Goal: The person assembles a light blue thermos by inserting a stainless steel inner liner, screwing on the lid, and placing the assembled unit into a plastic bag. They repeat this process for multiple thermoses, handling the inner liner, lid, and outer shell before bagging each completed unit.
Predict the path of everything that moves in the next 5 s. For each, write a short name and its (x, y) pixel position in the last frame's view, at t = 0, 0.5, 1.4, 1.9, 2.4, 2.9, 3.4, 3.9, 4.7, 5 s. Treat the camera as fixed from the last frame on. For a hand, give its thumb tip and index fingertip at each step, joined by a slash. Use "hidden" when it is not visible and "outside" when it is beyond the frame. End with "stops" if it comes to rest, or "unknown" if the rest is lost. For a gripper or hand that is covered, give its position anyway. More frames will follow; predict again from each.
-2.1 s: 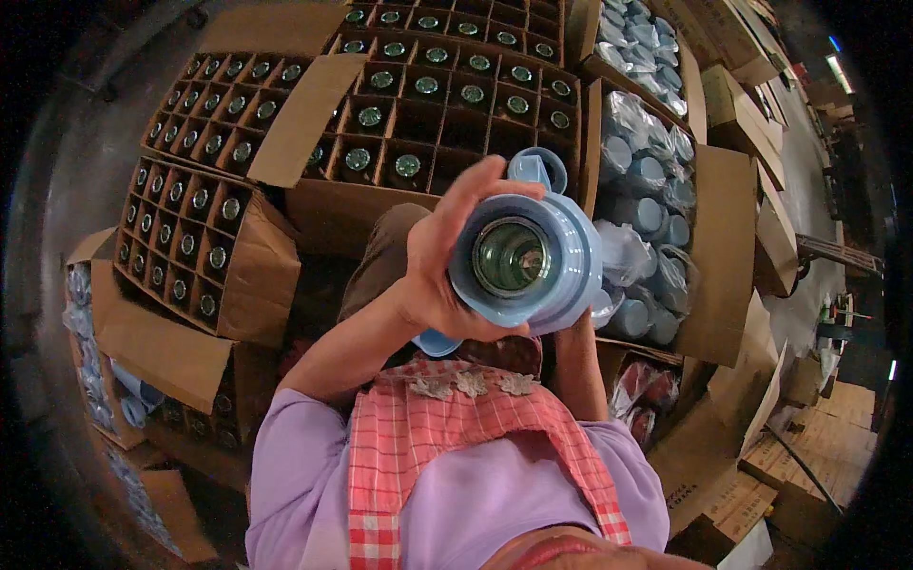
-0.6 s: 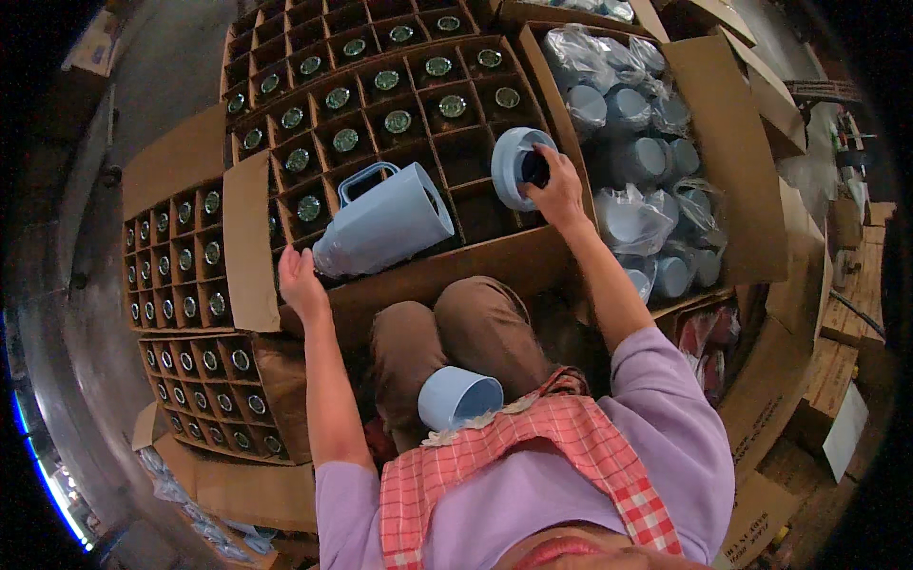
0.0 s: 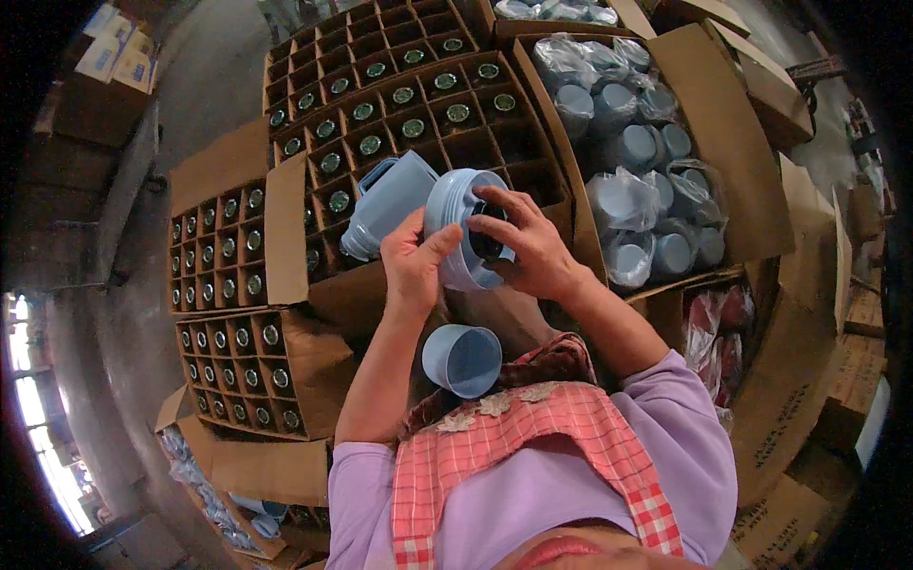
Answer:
round blue base cap with black center: (468, 228) (485, 245) (473, 257) (467, 297) (457, 307) (456, 314) (458, 310) (456, 314) (500, 274) (490, 245)
left hand: (461, 228)/(454, 210) (476, 265)/(438, 219) (469, 254)/(439, 222) (437, 224)/(445, 226) (433, 217)/(450, 223) (433, 218)/(450, 228) (434, 211)/(453, 223) (446, 218)/(459, 229) (425, 259)/(411, 211) (416, 268)/(402, 227)
right hand: (493, 259)/(474, 215) (492, 259)/(497, 203) (488, 263)/(492, 202) (504, 291)/(475, 238) (506, 288)/(475, 243) (512, 289)/(492, 230) (524, 280)/(500, 231) (520, 289)/(490, 241) (539, 228)/(512, 212) (551, 201)/(513, 200)

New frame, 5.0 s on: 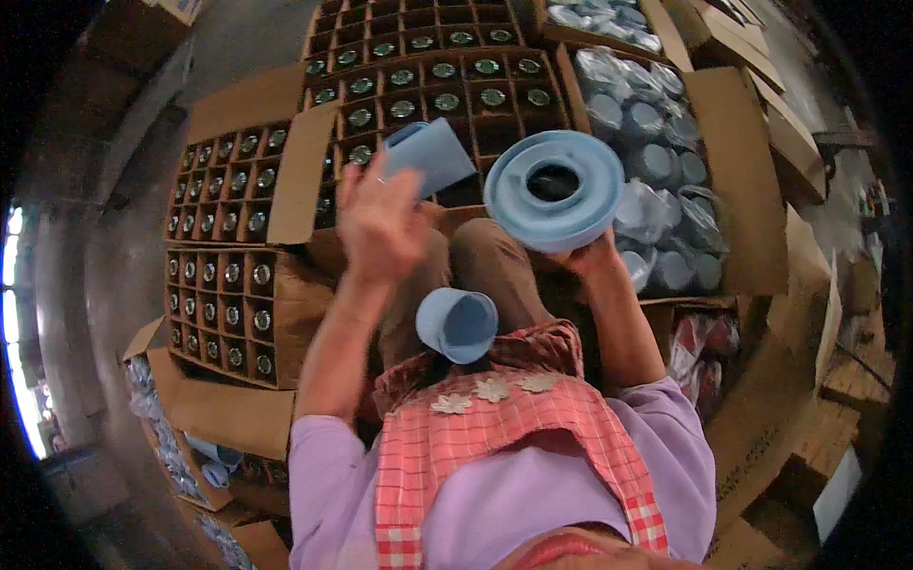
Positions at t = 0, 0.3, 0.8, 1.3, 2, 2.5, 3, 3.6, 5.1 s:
light blue thermos shell: (427, 157) (427, 157) (427, 157) (427, 157) (440, 175) (443, 166) (402, 180) (375, 252) (430, 281)
round blue base cap with black center: (553, 190) (559, 172) (467, 166) (454, 235) (578, 167) (562, 164) (553, 159) (508, 174) (511, 236)
shiny silver inner liner: hidden hidden hidden hidden hidden hidden (440, 142) (416, 234) hidden
left hand: (448, 219)/(445, 176) (463, 244)/(438, 180) (372, 224)/(349, 194) (430, 223)/(417, 197) (372, 215)/(361, 185) (394, 193)/(388, 179) (357, 201)/(367, 195) (313, 267)/(315, 256) (348, 306)/(344, 286)
right hand: (585, 191)/(550, 182) (500, 195)/(489, 180) (453, 191)/(441, 173) (510, 218)/(499, 168) (613, 167)/(597, 161) (587, 163)/(577, 158) (588, 170)/(575, 161) (555, 217)/(533, 171) (538, 311)/(536, 258)

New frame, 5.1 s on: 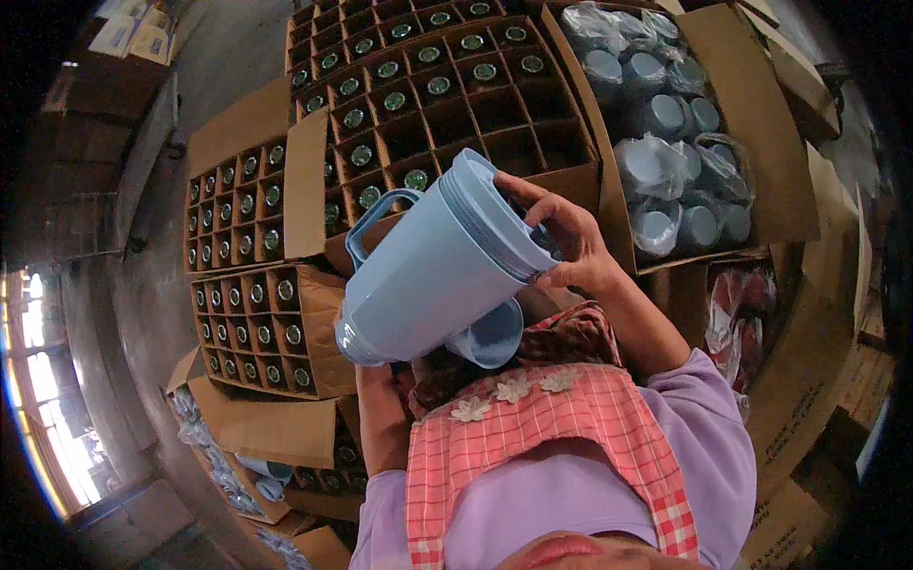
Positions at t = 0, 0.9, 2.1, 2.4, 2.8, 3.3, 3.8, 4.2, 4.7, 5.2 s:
light blue thermos shell: (435, 274) (445, 242) (462, 232) (456, 225) (436, 213) (461, 250) (493, 246) (516, 251) (529, 247) (551, 258)
round blue base cap with black center: (502, 214) (522, 174) (541, 168) (544, 161) (515, 158) (554, 234) (614, 193) (630, 188) (663, 202) (652, 172)
left hand: (362, 312)/(354, 293) (325, 296)/(352, 263) (358, 274)/(369, 250) (358, 260)/(357, 243) (347, 252)/(350, 231) (385, 244)/(397, 225) (362, 259)/(365, 237) (394, 296)/(387, 262) (406, 253)/(411, 232) (440, 302)/(442, 280)
right hand: (545, 289)/(534, 232) (563, 228)/(536, 184) (571, 148)/(549, 149) (594, 206)/(538, 160) (563, 187)/(548, 155) (583, 240)/(566, 233) (601, 189)/(582, 179) (598, 178)/(588, 190) (648, 201)/(635, 188) (625, 171)/(609, 163)

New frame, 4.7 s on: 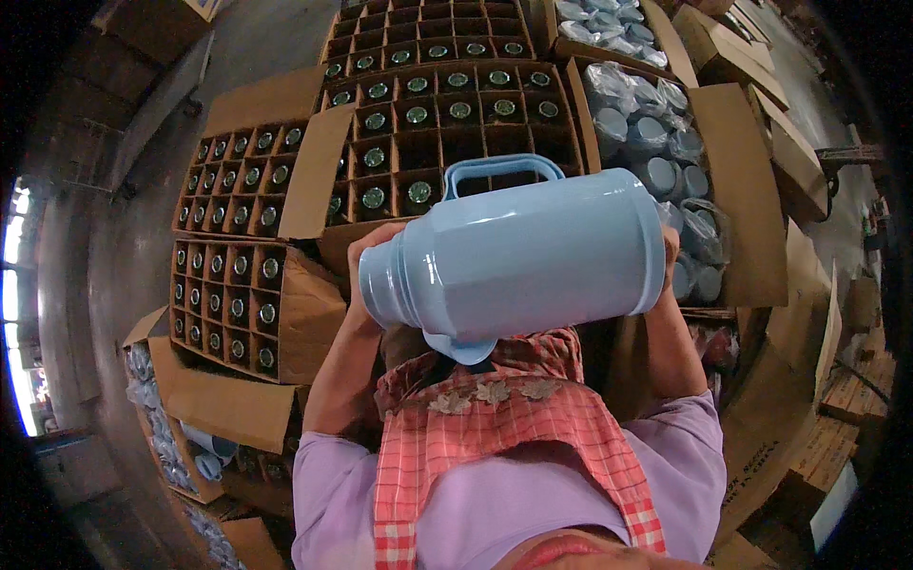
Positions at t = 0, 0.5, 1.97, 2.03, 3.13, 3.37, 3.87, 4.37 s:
light blue thermos shell: (521, 259) (535, 275) (533, 308) (531, 296) (389, 214) (432, 195) (461, 171) (375, 275)
round blue base cap with black center: (642, 239) (634, 220) (619, 284) (618, 267) (345, 139) (410, 125) (454, 91) (351, 192)
light blue cup lid: (462, 349) hidden (433, 345) (433, 339) (430, 290) (452, 271) (460, 267) (394, 389)
left hand: (409, 246)/(416, 229) (439, 288)/(448, 264) (462, 324)/(504, 262) (467, 301)/(496, 246) (387, 264)/(392, 251) (397, 252)/(402, 241) (404, 235)/(409, 227) (308, 294)/(314, 286)
right hand: (629, 236)/(620, 225) (612, 214)/(598, 206) (624, 278)/(622, 267) (615, 262)/(615, 255) (513, 284)/(475, 290) (523, 300)/(525, 258) (517, 307)/(554, 247) (527, 320)/(529, 320)

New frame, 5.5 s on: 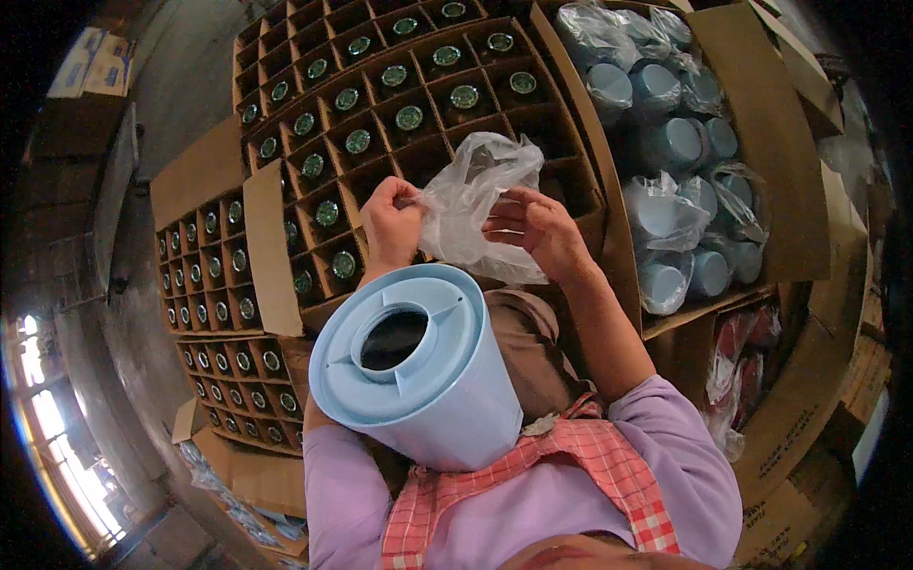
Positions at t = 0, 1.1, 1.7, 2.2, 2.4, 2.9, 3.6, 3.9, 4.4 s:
light blue thermos shell: (425, 378) (425, 378) (489, 390) (672, 150) (678, 150) (621, 155) (634, 150) stops
round blue base cap with black center: (395, 342) (395, 342) (500, 340) (568, 169) (610, 149) hidden hidden hidden hidden
light blue cup lid: hidden hidden hidden (780, 158) (750, 165) (627, 145) (636, 143) stops
clear plastic bag: (478, 204) (426, 271) (448, 328) (670, 141) (684, 154) (606, 151) (661, 147) stops
light blue thermos shell: (663, 147) (663, 147) (663, 147) (663, 147) (663, 147) (663, 147) (675, 138) (661, 292) (498, 346)
clear plastic bag: hidden hidden hidden hidden hidden (673, 142) (684, 123) (676, 290) (503, 373)
light blue cup lid: (680, 140) (680, 140) (680, 140) (680, 140) (680, 140) (680, 140) (686, 127) (543, 418) (488, 447)
left hand: (432, 207)/(425, 193) (352, 410)/(354, 407) outside (361, 360)/(350, 337) (379, 332)/(374, 318) (385, 312)/(380, 300) (473, 233)/(479, 227) (554, 245)/(586, 230) (440, 306)/(456, 267)
right hand: (514, 209)/(501, 209) (577, 418)/(569, 408) (462, 468)/(424, 477) (724, 145)/(716, 136) (725, 167)/(717, 159) (651, 155)/(650, 151) (735, 133)/(724, 119) (642, 530)/(625, 505) (573, 378)/(589, 319)

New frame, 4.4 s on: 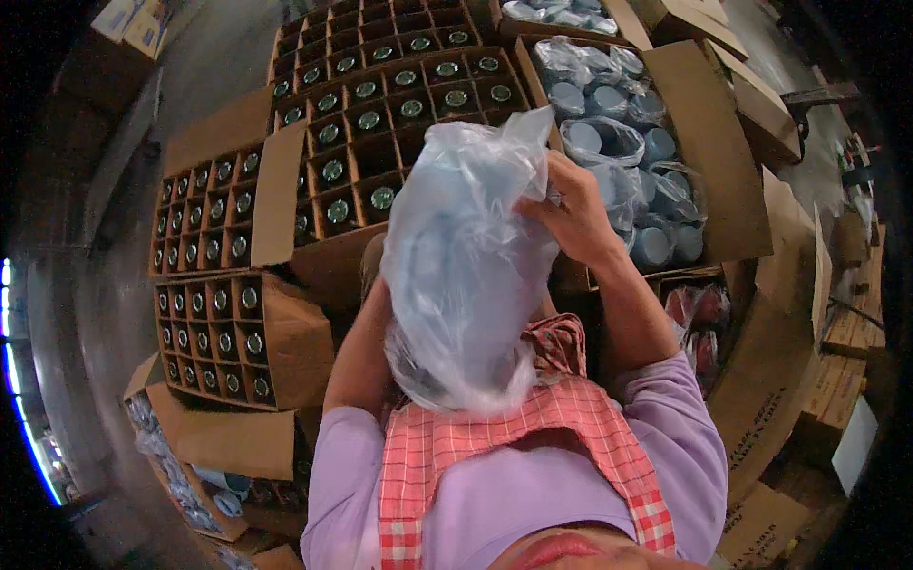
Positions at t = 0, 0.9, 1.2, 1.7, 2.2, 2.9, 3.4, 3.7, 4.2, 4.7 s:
light blue thermos shell: (464, 264) (472, 274) (469, 272) (453, 224) (381, 206) (340, 193) (311, 246) (299, 260) (275, 255) (345, 285)
light blue cup lid: (449, 363) (433, 366) (432, 367) (445, 337) stops
round blue base cap with black center: hidden (499, 203) (499, 194) (539, 157) (443, 156) (369, 132) (461, 140) stops
shiny silver inner liner: (382, 198) (382, 198) (382, 198) (382, 198) (382, 198) (382, 198) (382, 198) (387, 203) (403, 162) (435, 352)
left hand: (423, 206)/(437, 194) (394, 267)/(389, 250) (421, 290)/(386, 244) (439, 329)/(340, 257) (299, 279)/(284, 258) (276, 259)/(286, 248) (260, 305)/(268, 292) (251, 322)/(260, 312) (226, 319)/(235, 298) (264, 278)/(287, 250)
right hand: (519, 203)/(524, 155) (544, 240)/(543, 238) (508, 205)/(507, 182) (547, 142)/(538, 147) (459, 128)/(440, 131) (407, 169)/(413, 152) (460, 177)/(450, 161) (406, 212)/(382, 199) (443, 72)/(401, 68) (391, 245)/(404, 240)

